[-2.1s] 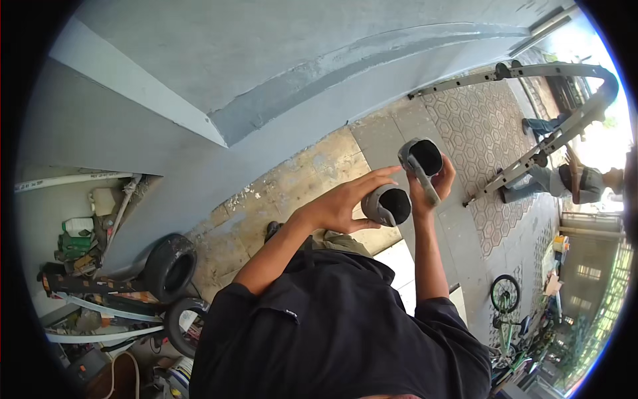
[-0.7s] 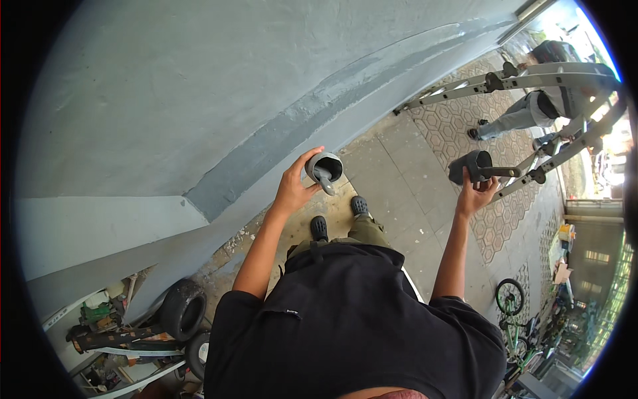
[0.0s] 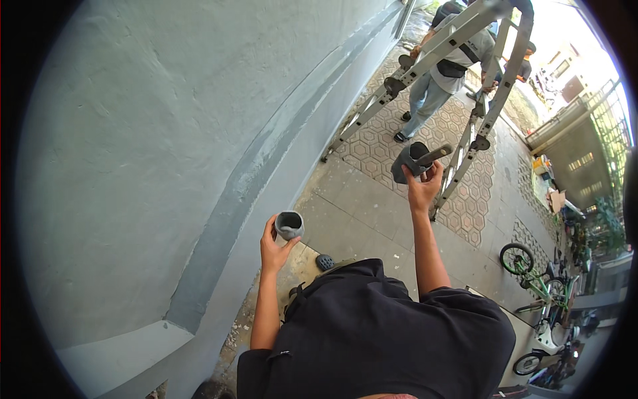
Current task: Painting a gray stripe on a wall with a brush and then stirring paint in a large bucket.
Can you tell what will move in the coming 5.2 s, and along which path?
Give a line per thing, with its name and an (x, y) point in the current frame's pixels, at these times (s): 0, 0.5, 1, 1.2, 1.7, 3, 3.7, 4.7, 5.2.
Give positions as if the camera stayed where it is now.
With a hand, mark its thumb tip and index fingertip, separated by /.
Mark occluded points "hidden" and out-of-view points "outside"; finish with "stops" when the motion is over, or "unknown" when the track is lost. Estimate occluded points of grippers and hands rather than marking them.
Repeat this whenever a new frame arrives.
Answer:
light gray paint cup: (289, 225) (308, 178) (325, 190) (345, 189) (293, 224) (315, 136) (328, 67) (416, 59) (375, 101)
gray-handled paintbrush: (288, 231) (319, 161) (335, 174) (356, 173) (296, 208) (324, 125) (343, 67) (427, 51) (380, 90)
dark gray paint cup: (411, 162) (434, 170) (463, 193) (503, 200) (488, 195) (451, 127) (463, 117) (482, 86) (444, 59)
dark-handled paintbrush: (433, 156) (460, 165) (494, 184) (532, 183) (522, 177) (472, 108) (485, 103) (495, 73) (452, 51)
left hand: (299, 238)/(280, 216) (317, 192)/(299, 168) (330, 204)/(321, 180) (349, 204)/(343, 179) (300, 237)/(288, 214) (323, 147)/(309, 124) (327, 78)/(328, 59) (421, 69)/(418, 52) (387, 111)/(370, 89)
right hand: (404, 168)/(428, 157) (430, 175)/(451, 166) (459, 196)/(486, 191) (497, 200)/(530, 204) (483, 198)/(497, 193) (449, 130)/(460, 123) (462, 118)/(472, 115) (484, 87)/(489, 81) (446, 60)/(450, 52)

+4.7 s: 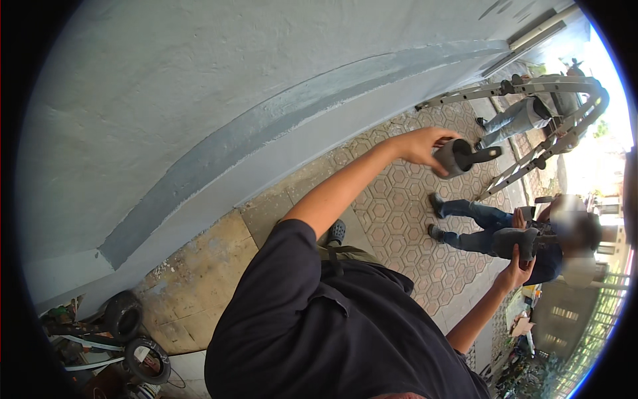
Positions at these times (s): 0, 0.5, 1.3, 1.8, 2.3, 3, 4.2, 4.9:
light gray paint cup: (453, 158) (314, 207) (251, 350) (293, 370) (394, 349) (411, 360) (442, 357) (490, 307)
gray-handled paintbrush: (477, 157) (334, 194) (244, 341) (287, 365) (389, 345) (408, 357) (441, 354) (488, 305)
dark gray paint cup: (515, 243) (499, 173) (545, 218) (562, 240) (564, 239) (571, 236) hidden hidden
dark-handled paintbrush: (543, 242) (519, 171) (571, 222) (589, 247) (585, 239) (591, 240) hidden hidden
left hand: (446, 180)/(466, 146) (325, 230)/(318, 186) (268, 356)/(238, 344) (310, 375)/(280, 365) (404, 353)/(383, 344) (421, 360)/(402, 357) (451, 356)/(435, 356) (496, 309)/(484, 305)
right hand: (516, 247)/(530, 243) (500, 177)/(516, 169) (513, 125)/(521, 126) (568, 232)/(572, 234) (569, 236)/(570, 243) (576, 232)/(575, 242) (571, 145)/(576, 146) (586, 138)/(588, 141)

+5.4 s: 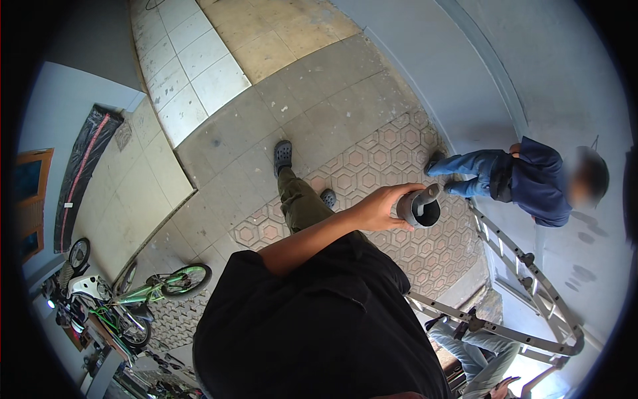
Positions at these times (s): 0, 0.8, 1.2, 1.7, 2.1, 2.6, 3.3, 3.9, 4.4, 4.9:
light gray paint cup: (419, 208) (419, 212) (416, 213) (418, 213) (415, 209) (417, 208) (416, 204) (412, 153) (371, 21) outside
gray-handled paintbrush: (425, 198) (418, 202) (415, 205) (417, 203) (413, 199) (415, 198) (415, 192) (408, 140) outside outside
dark gray paint cup: hidden outside outside (505, 398) (506, 394) (501, 394) (501, 398) hidden hidden hidden
left hand: (412, 232)/(424, 187) (411, 233)/(425, 195) (411, 234)/(425, 198) (413, 234)/(426, 199) (410, 231)/(421, 196) (411, 230)/(424, 193) (408, 226)/(422, 188) (407, 179)/(420, 133) (366, 42)/outside outside
right hand: (559, 319)/(550, 332) outside outside outside outside outside outside (534, 368)/(534, 368) (381, 16)/(387, 0) outside

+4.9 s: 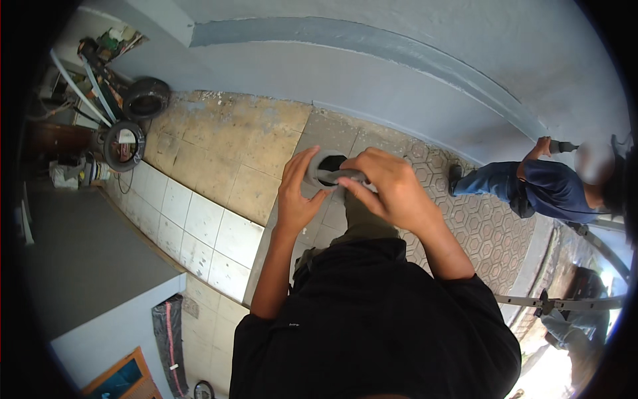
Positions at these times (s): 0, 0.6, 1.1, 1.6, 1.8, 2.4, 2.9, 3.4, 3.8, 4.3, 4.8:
light gray paint cup: (327, 169) (339, 53) (306, 14) (306, 12) (316, 11) (338, 5) (334, 5) (330, 5) (332, 6) (318, 6) (266, 11)
gray-handled paintbrush: (342, 177) (410, 50) (446, 82) (414, 70) (449, 86) (417, 70) (432, 86) (477, 113) (406, 80) (443, 91) (426, 79)
left hand: (330, 187)/(317, 151) (345, 63)/(332, 40) (311, 22)/(301, 7) (312, 20)/(302, 6) (323, 18)/(312, 5) (346, 13)/outside unknown
right hand: (345, 183)/(352, 170) (444, 65)/(439, 67) (451, 87)/(453, 89) (425, 78)/(427, 78) (459, 92)/(460, 93) (429, 81)/(431, 81) (437, 94)/(439, 97) (479, 121)/(480, 126) (419, 89)/(423, 92) (446, 97)/(448, 101) (426, 84)/(430, 88)

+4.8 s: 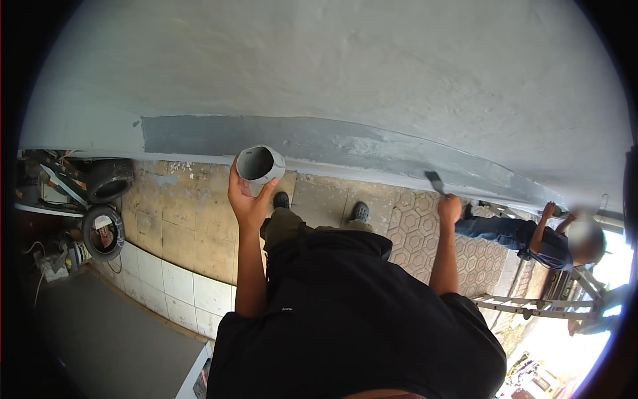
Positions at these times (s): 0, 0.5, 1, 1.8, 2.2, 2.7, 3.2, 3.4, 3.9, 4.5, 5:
light gray paint cup: (259, 167) (171, 170) (160, 175) (171, 173) (173, 173) (172, 172) (173, 174) (171, 175) (154, 191) (154, 181) (146, 191)
gray-handled paintbrush: (438, 185) (257, 160) (379, 160) (261, 133) (258, 127) (380, 159) (379, 161) (375, 163) (232, 151) (311, 154) (211, 150)
left hand: (276, 179)/(243, 153) (186, 183)/(160, 164) (171, 185)/(151, 170) (179, 186)/(158, 165) (183, 186)/(162, 165) (185, 186)/(163, 163) (185, 187)/(163, 164) (183, 188)/(160, 166) (167, 200)/(144, 184) (166, 191)/(145, 174) (159, 199)/(136, 185)
right hand: (438, 195)/(441, 195) (275, 171)/(278, 167) (381, 175)/(385, 175) (340, 198)/(271, 162) (340, 205)/(265, 158) (375, 172)/(378, 173) (369, 177)/(379, 175) (374, 180)/(379, 183) (248, 169)/(248, 162) (312, 172)/(315, 170) (227, 163)/(226, 156)

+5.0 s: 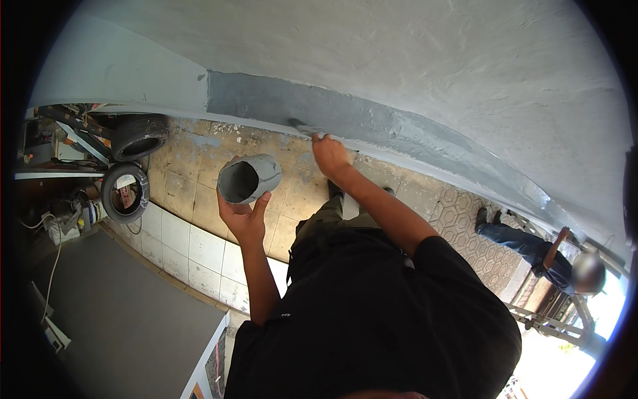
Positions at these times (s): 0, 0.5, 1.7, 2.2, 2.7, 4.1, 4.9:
light gray paint cup: (248, 179) (252, 172) (232, 204) (219, 217) (219, 164) (168, 113) (164, 106)
gray-handled paintbrush: (304, 129) (391, 152) (333, 143) (362, 140) (346, 127) (321, 143) (328, 148)
left hand: (271, 190)/(230, 168) (274, 186)/(233, 161) (256, 212)/(216, 195) (243, 224)/(201, 213) (242, 174)/(199, 157) (172, 134)/(169, 93) (166, 128)/(164, 86)
right hand: (323, 147)/(321, 138) (391, 168)/(392, 167) (339, 159)/(338, 152) (370, 154)/(372, 154) (366, 145)/(370, 136) (318, 160)/(321, 160) (319, 165)/(316, 164)

